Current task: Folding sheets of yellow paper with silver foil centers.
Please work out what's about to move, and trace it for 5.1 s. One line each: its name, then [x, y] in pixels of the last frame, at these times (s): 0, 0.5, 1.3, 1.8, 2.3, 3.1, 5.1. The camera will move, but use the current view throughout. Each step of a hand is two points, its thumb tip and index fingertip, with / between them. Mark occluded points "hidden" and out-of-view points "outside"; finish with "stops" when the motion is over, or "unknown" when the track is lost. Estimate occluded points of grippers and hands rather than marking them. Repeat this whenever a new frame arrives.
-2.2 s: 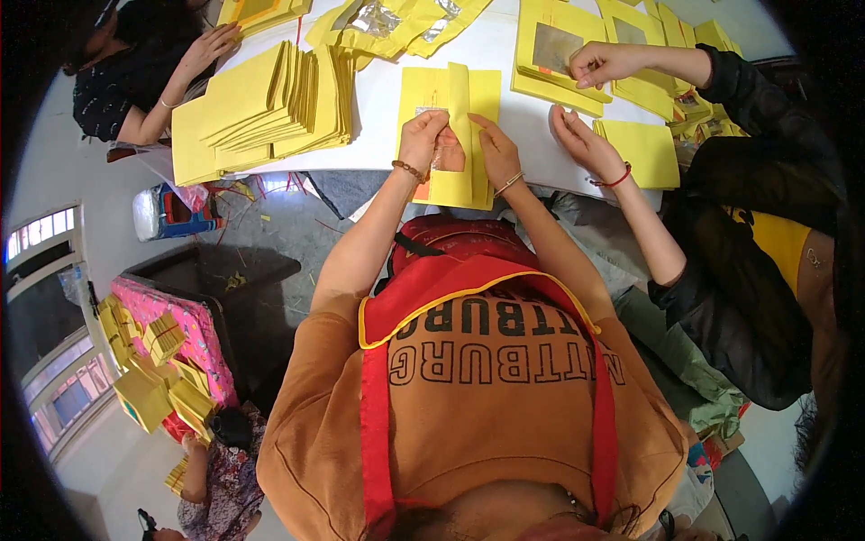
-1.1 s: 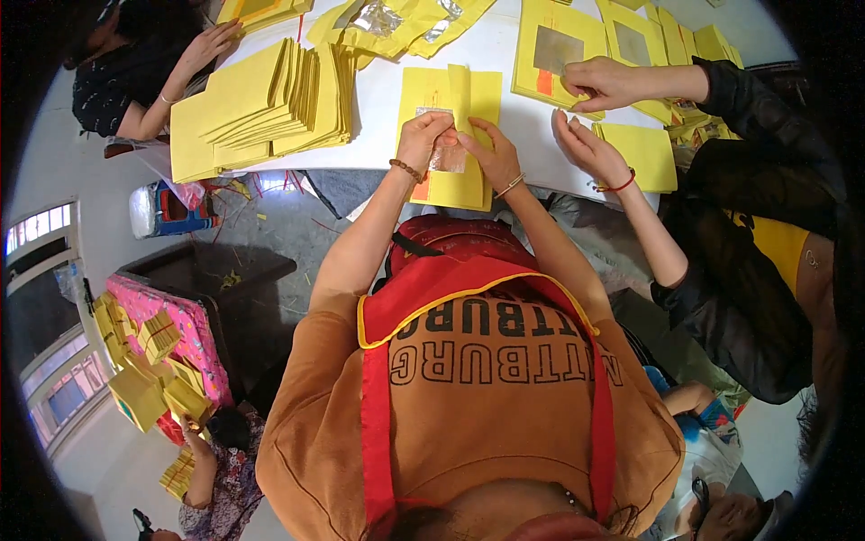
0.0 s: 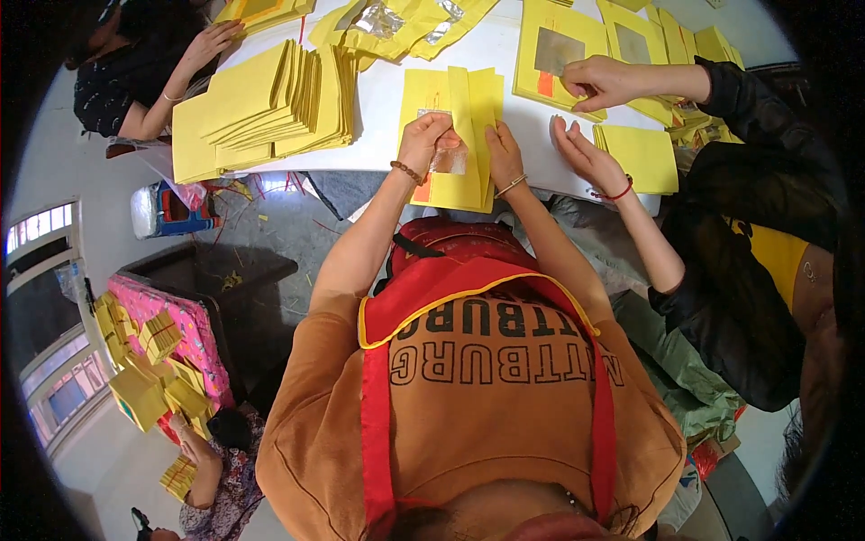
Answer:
stack of yellow foil-centered sheets: [451, 139] [450, 136] [443, 138] [438, 135] [432, 128] [435, 188] [395, 90]
left hand: [446, 118]/[453, 121] [449, 116]/[458, 117] [389, 173]/[380, 159] [408, 173]/[386, 144] [391, 175]/[392, 143] [639, 94]/[634, 81] [475, 107]/[488, 97]
right hand: [488, 127]/[482, 122] [489, 129]/[500, 108] [494, 133]/[495, 111] [473, 135]/[481, 112] [452, 143]/[458, 115] [436, 146]/[439, 122] [539, 84]/[495, 66]

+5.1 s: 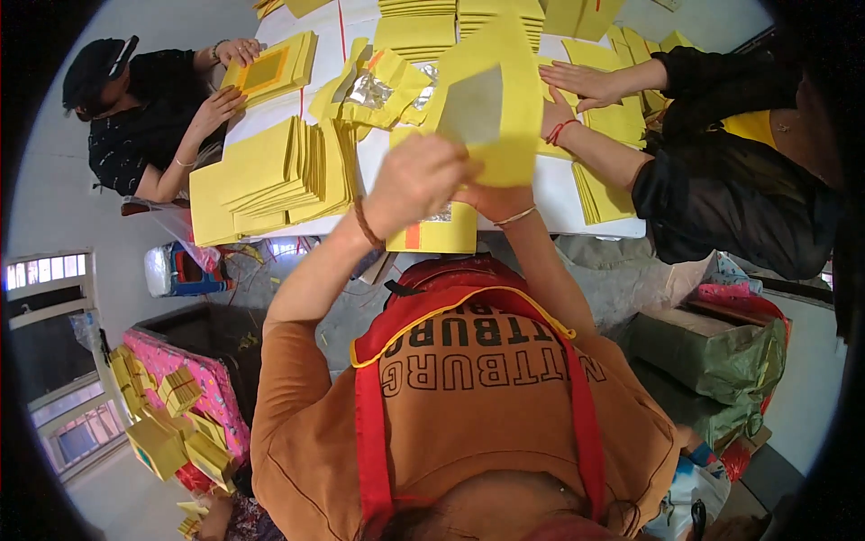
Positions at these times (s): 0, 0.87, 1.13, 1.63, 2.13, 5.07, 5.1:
yellow sheet with silver foil center: [484, 105] [447, 134] [447, 133] [449, 137] [452, 129] [417, 184] [414, 187]
left hand: [458, 172]/[468, 161] [491, 161]/[477, 131] [495, 166]/[477, 129] [495, 177]/[481, 137] [479, 168]/[477, 152] [444, 201]/[448, 174] [444, 202]/[447, 174]

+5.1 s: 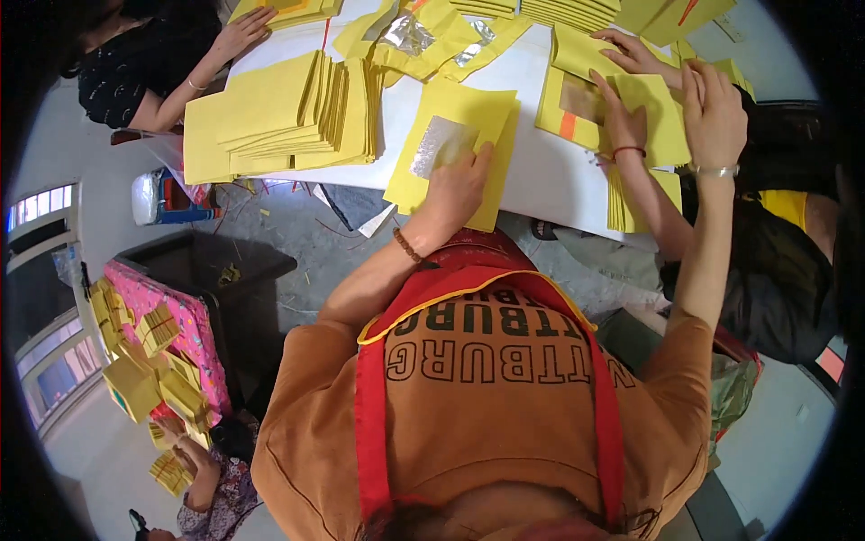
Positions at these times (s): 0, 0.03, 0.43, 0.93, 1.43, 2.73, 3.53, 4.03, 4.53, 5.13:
stack of yellow foil-centered sheets: [487, 203] [487, 203] [463, 158] [462, 157] [461, 157] [439, 164] [455, 143] [478, 174] [479, 180] [479, 156]
left hand: [473, 173]/[484, 145] [473, 173]/[482, 145] [497, 178]/[500, 150] [436, 164]/[426, 135] [430, 167]/[425, 138] [411, 198]/[401, 184] [429, 179]/[419, 166] [426, 185]/[428, 145] [442, 206]/[448, 191] [443, 178]/[442, 172]
right hand: [635, 96]/[647, 81] [644, 95]/[655, 80] [513, 163]/[512, 157] [506, 165]/[518, 144] [505, 166]/[518, 144] [478, 127]/[473, 104] [491, 171]/[493, 156] [513, 188]/[510, 176] [517, 190]/[521, 175] [512, 199]/[509, 186]

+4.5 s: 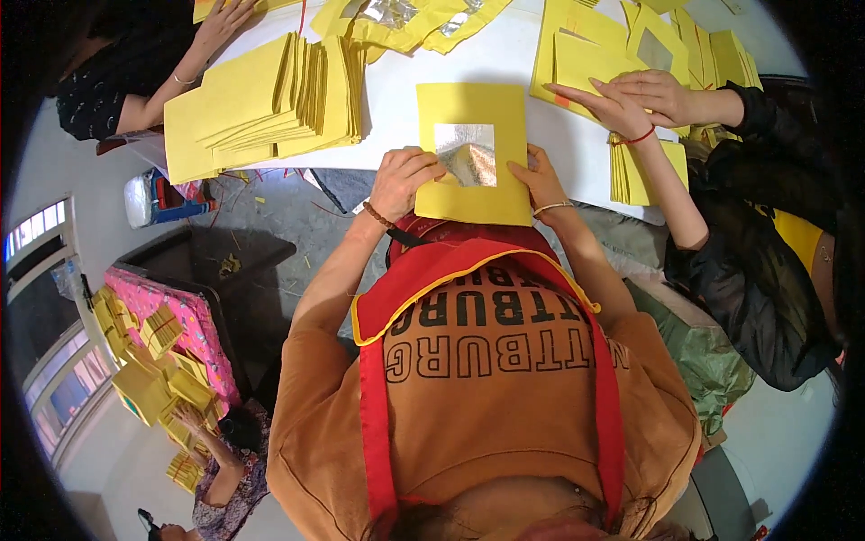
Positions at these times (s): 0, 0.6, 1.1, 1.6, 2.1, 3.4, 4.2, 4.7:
stack of yellow foil-centered sheets: [472, 154] [471, 129] [471, 120] [472, 118] [477, 111] [467, 115] [473, 107] [521, 168]
left hand: [434, 183]/[440, 167] [433, 154]/[432, 148] [432, 127]/[420, 128] [437, 120]/[421, 108] [494, 140]/[495, 101] [393, 114]/[378, 77] [446, 138]/[457, 124] [486, 217]/[500, 193]
right hand: [512, 162]/[516, 146] [508, 171]/[504, 158] [506, 138]/[516, 120] [509, 133]/[517, 117] [495, 136]/[511, 113] [466, 121]/[486, 91] [490, 149]/[512, 126] [530, 179]/[520, 164]

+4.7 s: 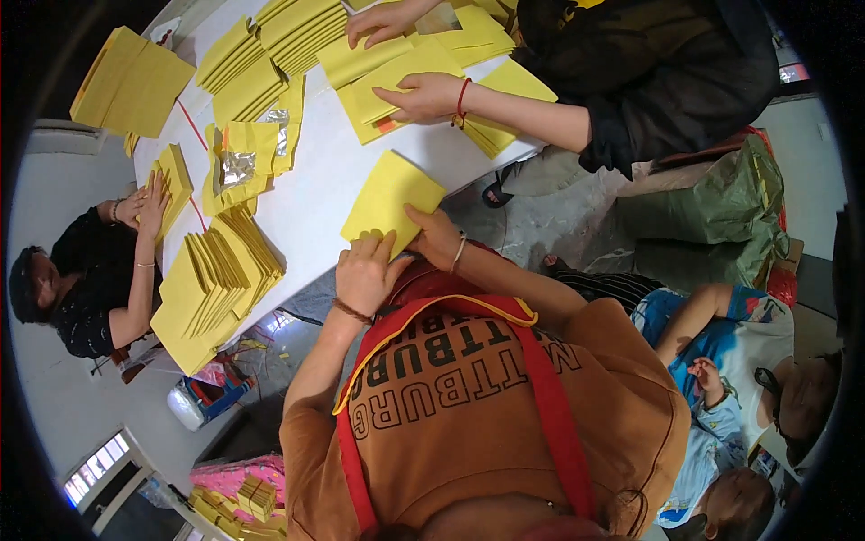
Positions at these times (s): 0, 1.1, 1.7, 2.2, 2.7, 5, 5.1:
stack of yellow foil-centered sheets: [393, 203] [494, 142] [513, 124] [511, 123] [504, 115] [423, 103] [423, 103]
left hand: [397, 260]/[390, 235] [463, 150]/[465, 138] [477, 112]/[477, 113] [483, 119]/[475, 104] [475, 118]/[455, 100] [227, 183]/[210, 171] [233, 180]/[213, 170]
right hand: [407, 205]/[396, 199] [537, 145]/[532, 135] [539, 92]/[542, 91] [548, 102]/[550, 99] [551, 107]/[549, 100] [270, 206]/[258, 209] [274, 193]/[273, 189]

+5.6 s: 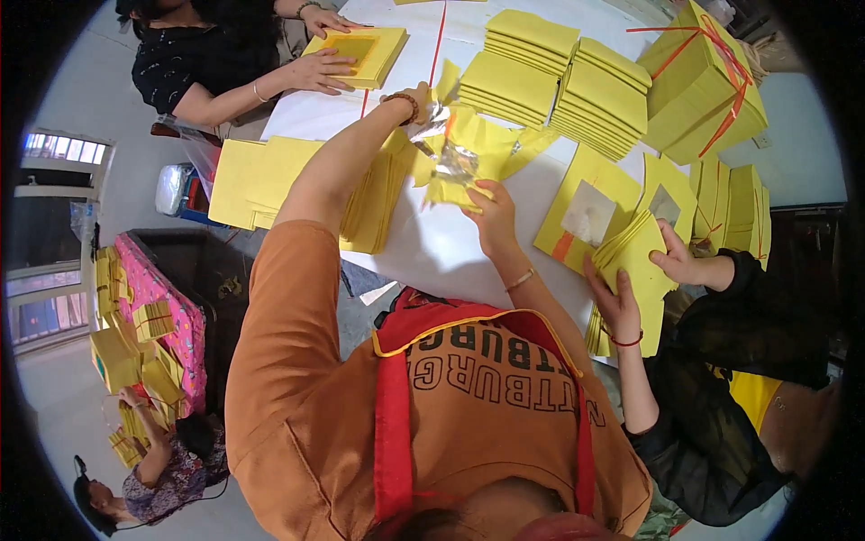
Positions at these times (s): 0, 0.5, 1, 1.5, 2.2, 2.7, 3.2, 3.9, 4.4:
crumpled yellow foil sheet: [462, 161] [491, 195] [480, 221] [466, 214] [466, 217] [460, 224] [453, 220] [455, 226] [460, 221]
creased yellow foil sheet: [432, 105] [446, 109] [431, 125] stops
left hand: [423, 121]/[419, 94] [427, 88]/[422, 86] [445, 198]/[436, 165] [435, 204]/[432, 172] [469, 230]/[474, 203] [468, 243]/[470, 212] [481, 277]/[490, 246] [448, 270]/[447, 237] [450, 268]/[450, 241]
right hand: [472, 192]/[475, 182] [493, 233]/[507, 213] [481, 266]/[509, 234] [468, 263]/[496, 232] [472, 236]/[479, 207] [472, 201]/[462, 179] [465, 210]/[461, 180] [466, 209]/[463, 177] [453, 239]/[448, 210]

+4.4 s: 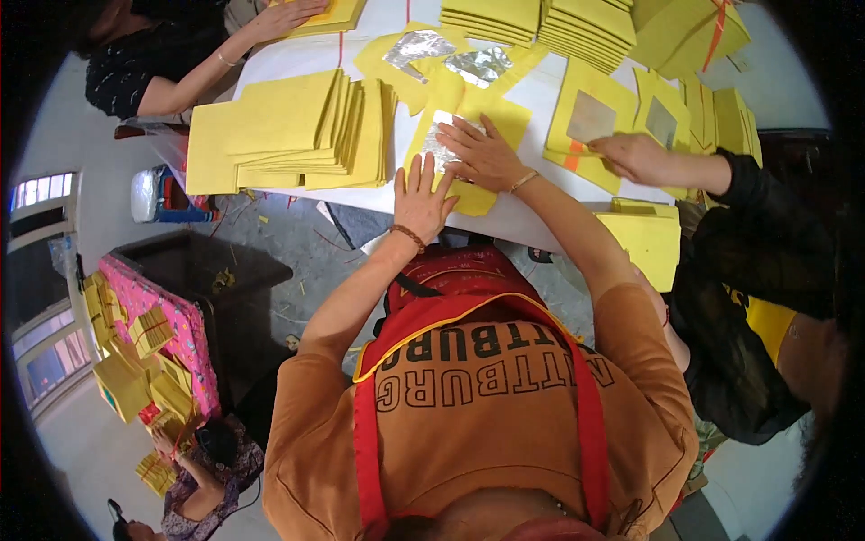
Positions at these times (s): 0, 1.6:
crumpled yellow foil sheet: [457, 146] [444, 134]
left hand: [454, 198]/[450, 168] [448, 141]/[445, 120]
right hand: [452, 168]/[441, 139] [450, 194]/[457, 166]

